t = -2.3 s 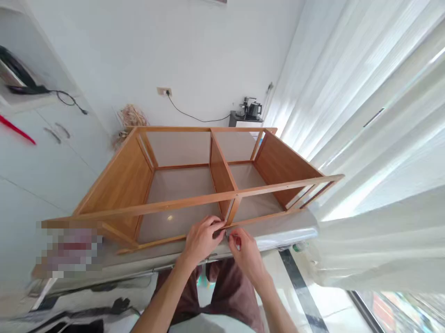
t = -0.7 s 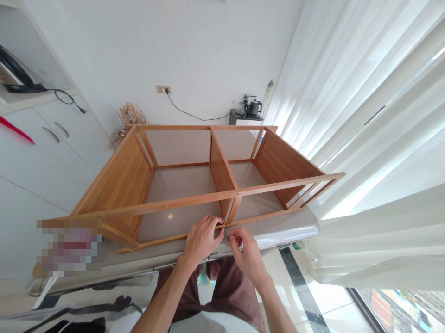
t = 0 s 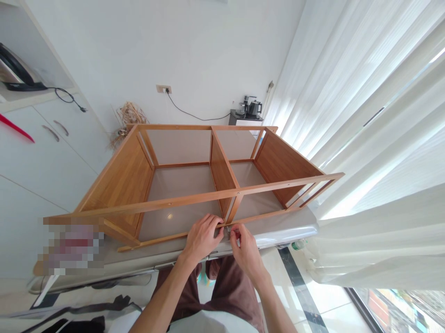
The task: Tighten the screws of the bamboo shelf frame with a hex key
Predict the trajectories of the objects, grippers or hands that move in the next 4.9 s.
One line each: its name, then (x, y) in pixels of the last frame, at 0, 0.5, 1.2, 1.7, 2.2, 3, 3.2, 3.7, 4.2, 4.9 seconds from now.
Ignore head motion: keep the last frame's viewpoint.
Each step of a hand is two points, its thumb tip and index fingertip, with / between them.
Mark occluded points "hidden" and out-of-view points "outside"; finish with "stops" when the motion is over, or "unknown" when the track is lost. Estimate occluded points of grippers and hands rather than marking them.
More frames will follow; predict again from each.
left hand: (219, 228)/(222, 225) (220, 228)/(222, 226) (217, 228)/(221, 224) (217, 222)/(222, 223) (214, 227)/(221, 213) stops
right hand: (234, 233)/(231, 233) (239, 232)/(234, 232) (226, 229)/(224, 232) (225, 230)/(224, 235) unknown

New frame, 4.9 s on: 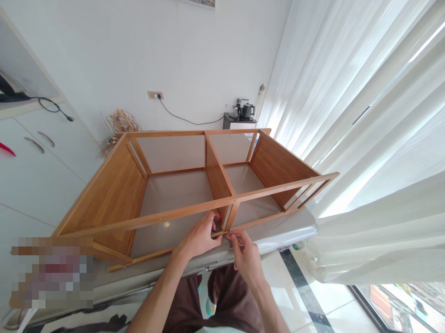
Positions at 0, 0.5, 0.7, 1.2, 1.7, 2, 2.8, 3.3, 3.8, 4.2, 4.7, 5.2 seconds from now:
right hand: (233, 236)/(230, 238) (226, 236)/(229, 237) (226, 237)/(229, 237) (234, 238)/(233, 239) (232, 244)/(229, 245) (234, 244)/(227, 247) (232, 242)/(226, 245) (233, 241)/(229, 240) (231, 243)/(227, 243) stops

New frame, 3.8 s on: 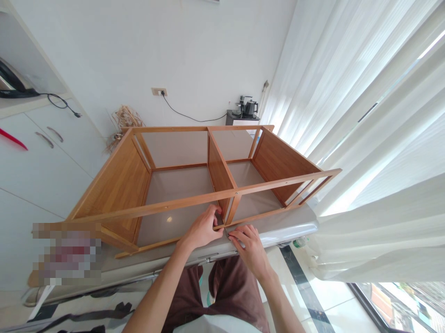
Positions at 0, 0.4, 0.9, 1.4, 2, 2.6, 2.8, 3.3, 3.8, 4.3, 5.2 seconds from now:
small metal hex key: (229, 234) (229, 234) (229, 233) (229, 233) (230, 234) (232, 234) (239, 235) (240, 233) (234, 235) stops
right hand: (232, 236)/(229, 236) (233, 237)/(228, 238) (234, 236)/(229, 236) (235, 236)/(229, 237) (234, 235)/(230, 235) (236, 236)/(232, 236) (238, 233)/(235, 234) (241, 233)/(236, 231) (238, 235)/(235, 236) (238, 233)/(240, 229) (236, 233)/(232, 237)

